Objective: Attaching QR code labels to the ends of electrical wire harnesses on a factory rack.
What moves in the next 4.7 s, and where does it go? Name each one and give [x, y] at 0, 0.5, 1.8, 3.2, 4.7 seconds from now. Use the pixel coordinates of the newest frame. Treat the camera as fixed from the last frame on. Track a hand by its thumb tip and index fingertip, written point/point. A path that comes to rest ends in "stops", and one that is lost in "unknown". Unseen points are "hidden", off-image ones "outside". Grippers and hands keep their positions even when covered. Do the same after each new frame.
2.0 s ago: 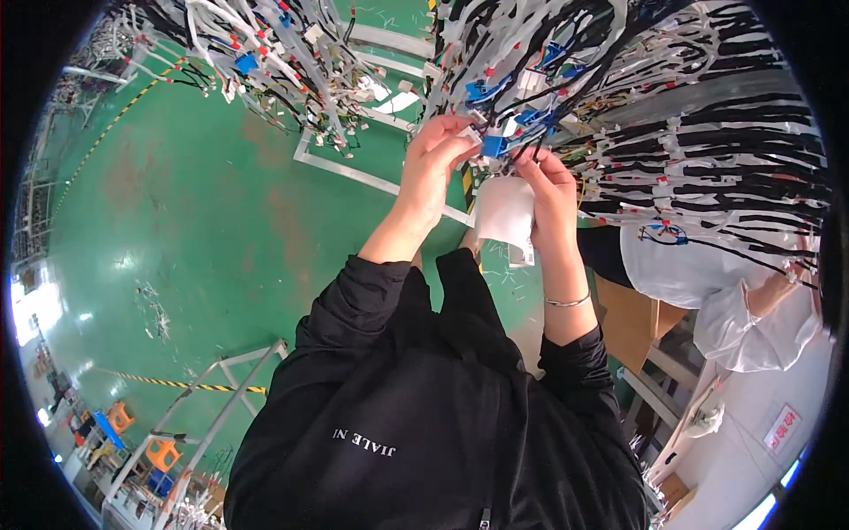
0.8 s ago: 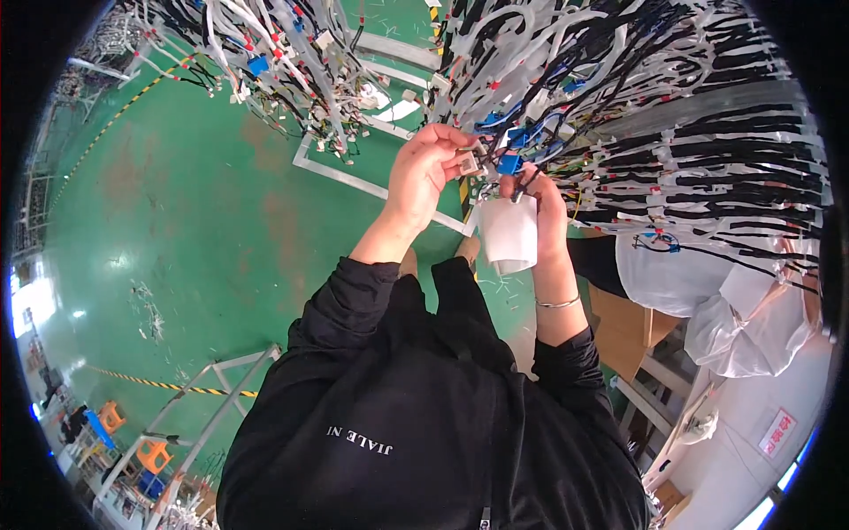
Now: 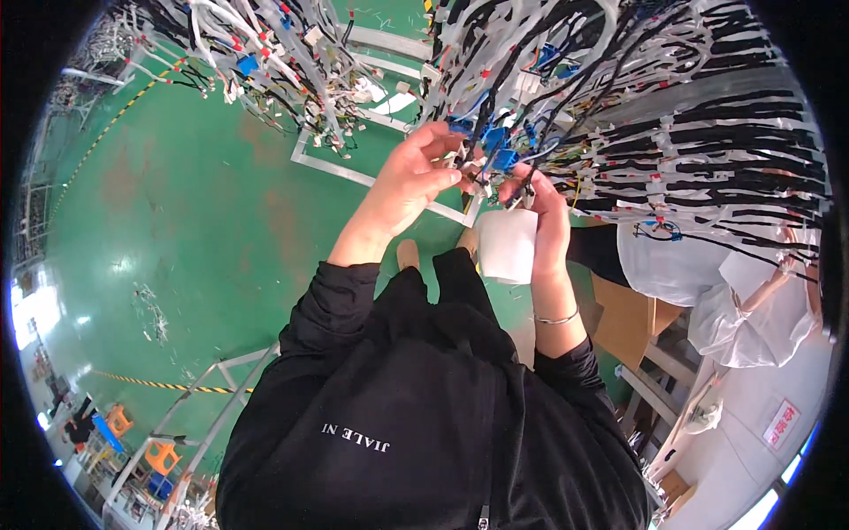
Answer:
white sheet of QR code labels: [507, 245] [524, 244] [560, 239] [608, 221] [627, 78]
bunch of black wire harnesses with blue connectors: [491, 146] [454, 141] [491, 186] [493, 195] [418, 176]
single black wire harness with blue connector: hidden hidden [530, 181] [607, 158] outside
left hand: [459, 174]/[464, 134] [464, 163]/[448, 136] [522, 219]/[511, 143] [547, 171]/[553, 143] [477, 132]/[469, 140]
right hand: [543, 182]/[511, 169] [433, 223]/[447, 193] [544, 172]/[545, 160] [613, 141]/[590, 157] outside

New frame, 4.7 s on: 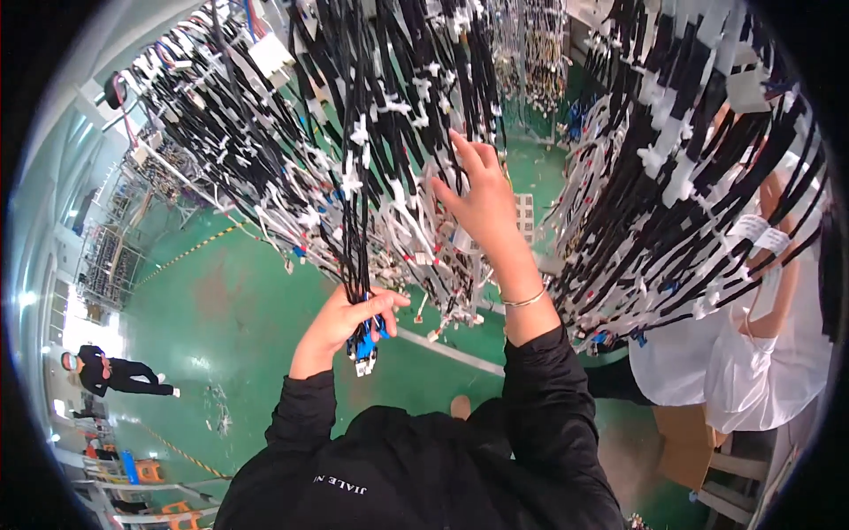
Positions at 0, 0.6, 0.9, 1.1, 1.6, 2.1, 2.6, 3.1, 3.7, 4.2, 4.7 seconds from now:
white sheet of QR code labels: [521, 216] [508, 197] [506, 180] [491, 187] [493, 201] [499, 235] [504, 276] [508, 318] [518, 358] [474, 330] hidden
bunch of black wire harnesses with blue connectors: [362, 325] [365, 329] [358, 336] [360, 337] [349, 331] [370, 321] [372, 324] [354, 294] [381, 308] [385, 318] hidden
single black wire harness with blue connector: [458, 166] [471, 131] [472, 125] [461, 130] [472, 138] [461, 170] [474, 174] [499, 257] [499, 300] [451, 300] hidden
left hand: [391, 297]/[403, 302] [391, 300]/[402, 305] [383, 299]/[396, 306] [384, 301]/[396, 306] [373, 297]/[385, 302] [394, 291]/[409, 296] [397, 289]/[412, 292] [371, 271]/[372, 264] [396, 296]/[410, 284] [384, 282]/[414, 269] [407, 240]/[411, 231]
right hand: [434, 185]/[465, 127] [466, 137]/[472, 106] [461, 136]/[464, 115] [440, 149]/[444, 134] [449, 151]/[467, 139] [432, 185]/[435, 172] [449, 189]/[453, 186] [489, 250]/[488, 251] [491, 292]/[482, 298] [442, 281]/[434, 272] [475, 265]/[460, 262]

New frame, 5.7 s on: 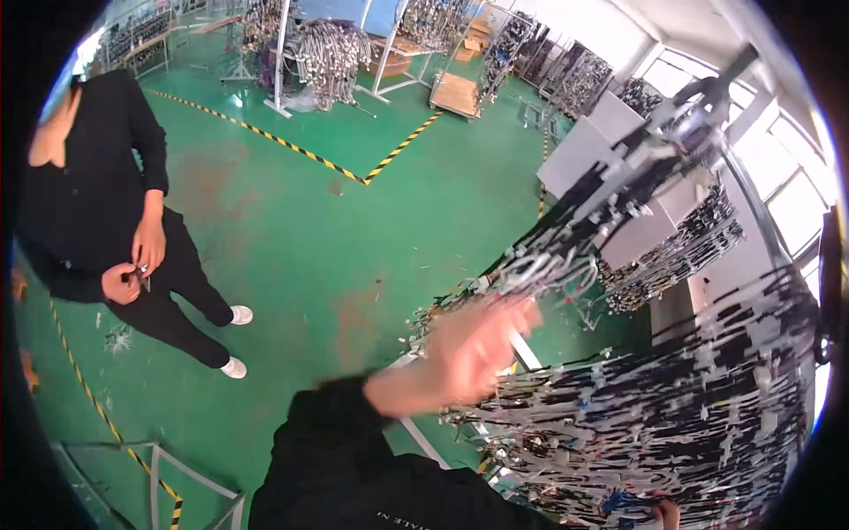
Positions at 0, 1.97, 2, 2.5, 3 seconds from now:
left hand: [511, 337]/[528, 314] [262, 119]/[265, 124] [270, 119]/[272, 125] [339, 88]/[347, 87] [465, 107]/[468, 113]
right hand: [615, 503]/[611, 505] [490, 350]/[497, 357] [496, 345]/[503, 352] [525, 243]/[531, 248] [548, 178]/[550, 184]

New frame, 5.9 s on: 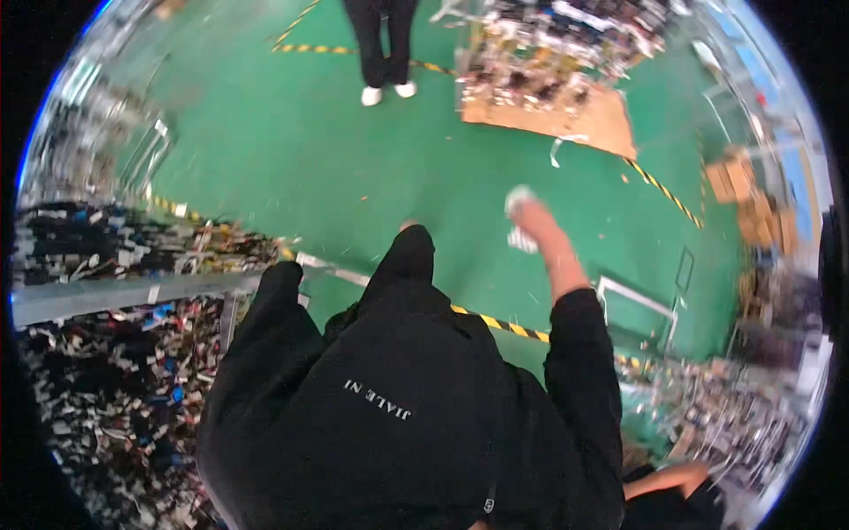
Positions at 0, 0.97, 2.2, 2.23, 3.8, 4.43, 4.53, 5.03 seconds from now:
white sheet of QR code labels: [521, 221] [358, 38] [190, 45] [186, 37] [107, 138] [99, 131] [92, 129] [71, 130]
left hand: [300, 235]/[303, 231] [247, 148]/[244, 149] [190, 39]/[191, 37] [184, 38]/[186, 36] [103, 139]/[106, 141] [99, 131]/[99, 133] [91, 129]/[90, 132] [72, 129]/[70, 129]
right hand: [514, 211]/[518, 211] [361, 36]/[366, 36] [173, 33]/[162, 27] [168, 35]/[156, 31] [93, 102]/[92, 107] [63, 120]/[61, 123] unknown

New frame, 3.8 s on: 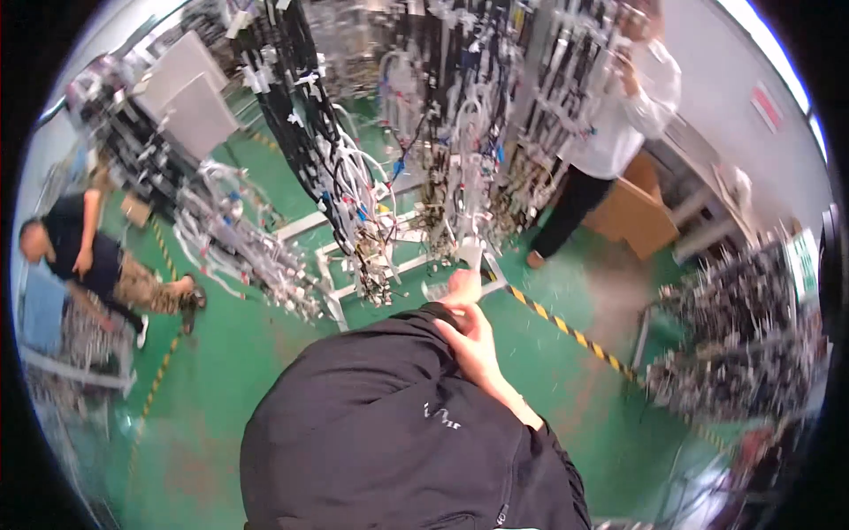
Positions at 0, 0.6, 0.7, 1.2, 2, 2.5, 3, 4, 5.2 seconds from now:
white sheet of QR code labels: [458, 272] [437, 253] [451, 239] [538, 170] [525, 147] [493, 144] [495, 130] [504, 117] [555, 154]
small QR code label: hidden hidden hidden hidden hidden hidden hidden [502, 110] [502, 149]
left hand: [481, 272]/[476, 271] [431, 246]/[428, 241] [445, 234]/[442, 220] [545, 182]/[505, 147] [530, 150]/[525, 132] [504, 154]/[499, 143] [498, 139]/[491, 129] [498, 119]/[494, 108] [500, 151]/[485, 143]
right hand: [439, 320]/[448, 303] [638, 159]/[637, 133] unknown

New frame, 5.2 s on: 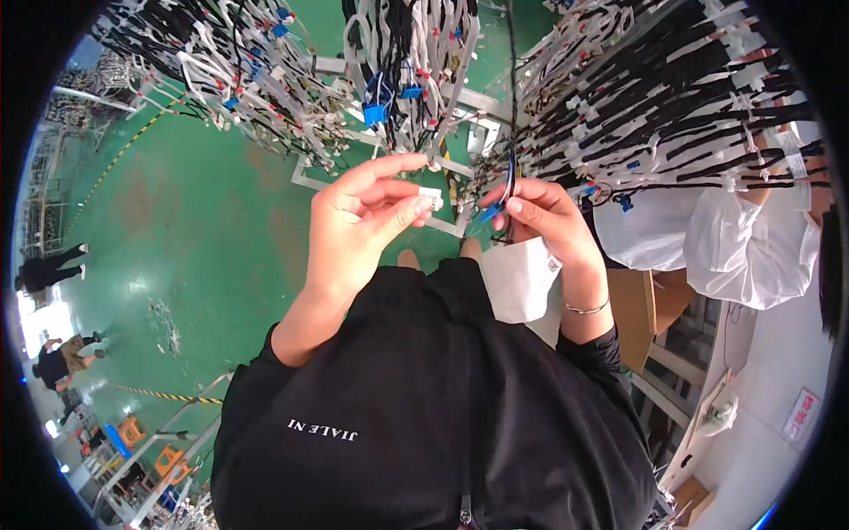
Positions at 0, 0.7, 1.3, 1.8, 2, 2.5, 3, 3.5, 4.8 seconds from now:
white sheet of QR code labels: [517, 278] [509, 322] [499, 330] [494, 332] [485, 331] [493, 321] [491, 328] [493, 320] [502, 317]
black wire harness with white plug and blue wires: [507, 199] [488, 264] [514, 270] [483, 262] [473, 266] [506, 250] [500, 258] [501, 252] [503, 250]
small QR code label: [430, 199] [449, 262] [269, 178] [281, 208] [285, 218] [501, 283] [501, 273] [503, 265] [504, 262]
left hand: [420, 198]/[420, 166] [435, 264]/[438, 255] [257, 213]/[253, 193] unknown
right hand: [507, 201]/[486, 200] [493, 269]/[482, 247] [514, 293]/[521, 258] [484, 291]/[487, 260] [476, 290]/[489, 261] [498, 275]/[522, 242] [493, 283]/[517, 251] [493, 277]/[518, 247] [502, 274]/[516, 247]

